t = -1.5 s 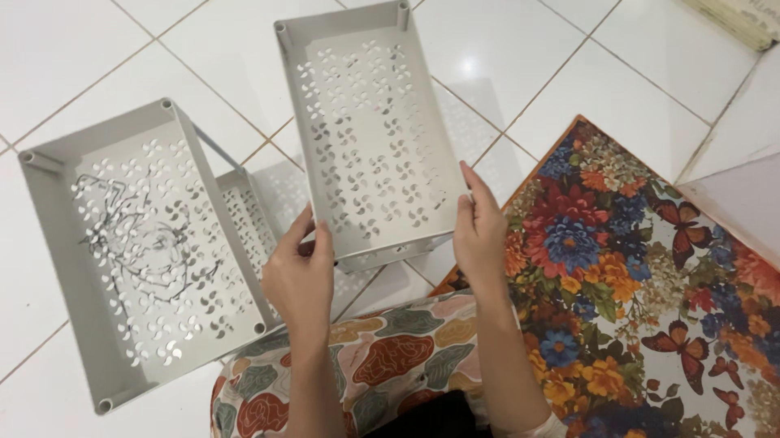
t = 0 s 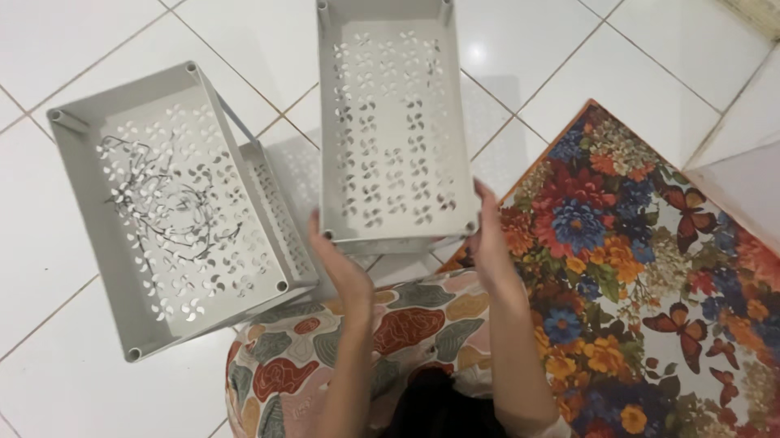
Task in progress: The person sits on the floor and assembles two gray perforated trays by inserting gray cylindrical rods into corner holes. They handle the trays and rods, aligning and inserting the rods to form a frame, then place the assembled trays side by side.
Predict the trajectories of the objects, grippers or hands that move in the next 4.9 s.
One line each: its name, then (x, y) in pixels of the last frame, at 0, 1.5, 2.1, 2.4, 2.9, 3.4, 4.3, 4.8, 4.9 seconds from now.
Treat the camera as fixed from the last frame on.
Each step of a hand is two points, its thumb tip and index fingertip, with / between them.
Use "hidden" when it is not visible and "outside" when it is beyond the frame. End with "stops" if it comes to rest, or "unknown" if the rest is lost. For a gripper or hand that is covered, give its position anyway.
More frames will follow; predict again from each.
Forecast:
plain gray perforated tray rack: (392, 128) (389, 152) (387, 136) (393, 130) (403, 131) (364, 122) (367, 147) (380, 137) (390, 132)
left hand: (326, 237)/(319, 219) (431, 278)/(431, 262) (372, 259)/(317, 256) (384, 213)/(307, 210) (443, 233)/(429, 193) (354, 248)/(362, 219) (411, 309)/(408, 291) (386, 280)/(386, 265) (375, 260)/(376, 253)
right hand: (491, 199)/(469, 180) (473, 235)/(467, 207) (459, 190)/(454, 155) (450, 187)/(434, 166) (525, 213)/(525, 174) (415, 240)/(395, 224) (419, 289)/(417, 275) (480, 215)/(475, 199) (491, 210)/(488, 200)

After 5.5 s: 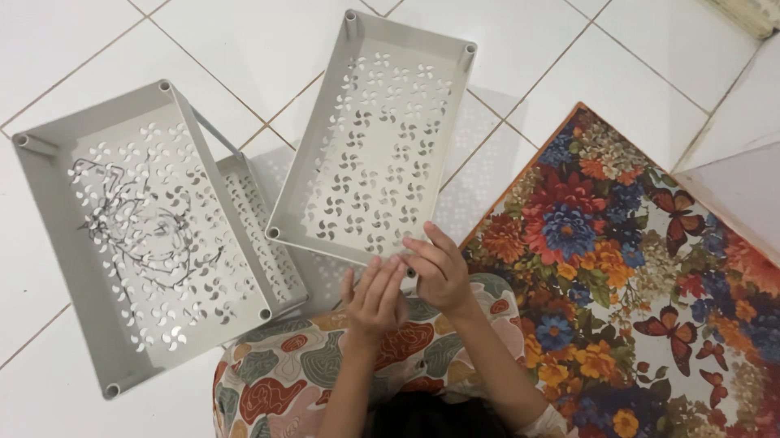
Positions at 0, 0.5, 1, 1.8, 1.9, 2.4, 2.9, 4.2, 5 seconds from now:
plain gray perforated tray rack: (374, 148) (381, 169) (388, 166) (421, 143) (413, 135) (332, 142) (336, 161) (374, 173) (385, 161)
left hand: (391, 284)/(398, 265) (413, 335)/(415, 313) (424, 328)/(422, 308) (346, 231)/(335, 217) (386, 244)/(382, 228) (404, 278)/(398, 252) (416, 322)/(416, 293) (430, 303)/(424, 281) (434, 293)/(426, 272)
right hand: (409, 253)/(409, 255) (416, 301)/(431, 306) (424, 298)/(436, 296) (517, 189)/(528, 173) (494, 194)/(507, 180) (422, 249)/(411, 240) (407, 302)/(422, 283) (431, 292)/(439, 274) (430, 278)/(445, 261)

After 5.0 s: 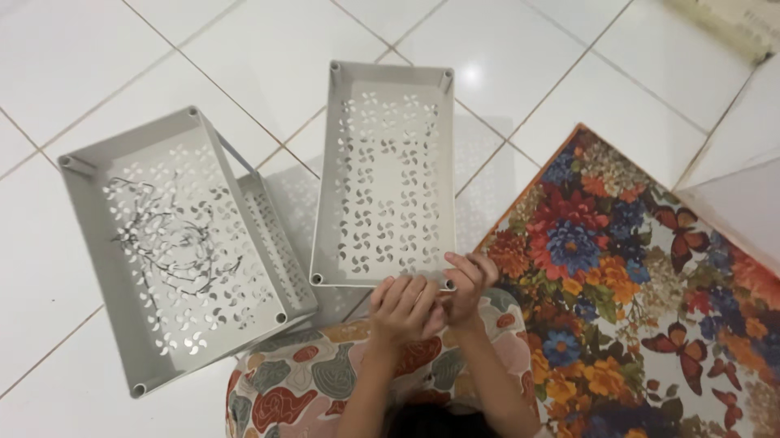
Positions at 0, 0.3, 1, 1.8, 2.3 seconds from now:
plain gray perforated tray rack: (386, 178) (386, 182) (367, 181) (354, 202) (359, 201)
gray tray rack with black scribbles: (174, 249) (174, 249) (179, 254) (224, 244) (230, 244)
left hand: (437, 303)/(429, 283) (295, 292)/(266, 280) (288, 313)/(272, 296) (333, 296)/(318, 299) (321, 287)/(290, 265)
right hand: (433, 288)/(447, 272) (354, 322)/(352, 296) (364, 295)/(377, 285) (344, 311)/(350, 309) (339, 281)/(339, 258)

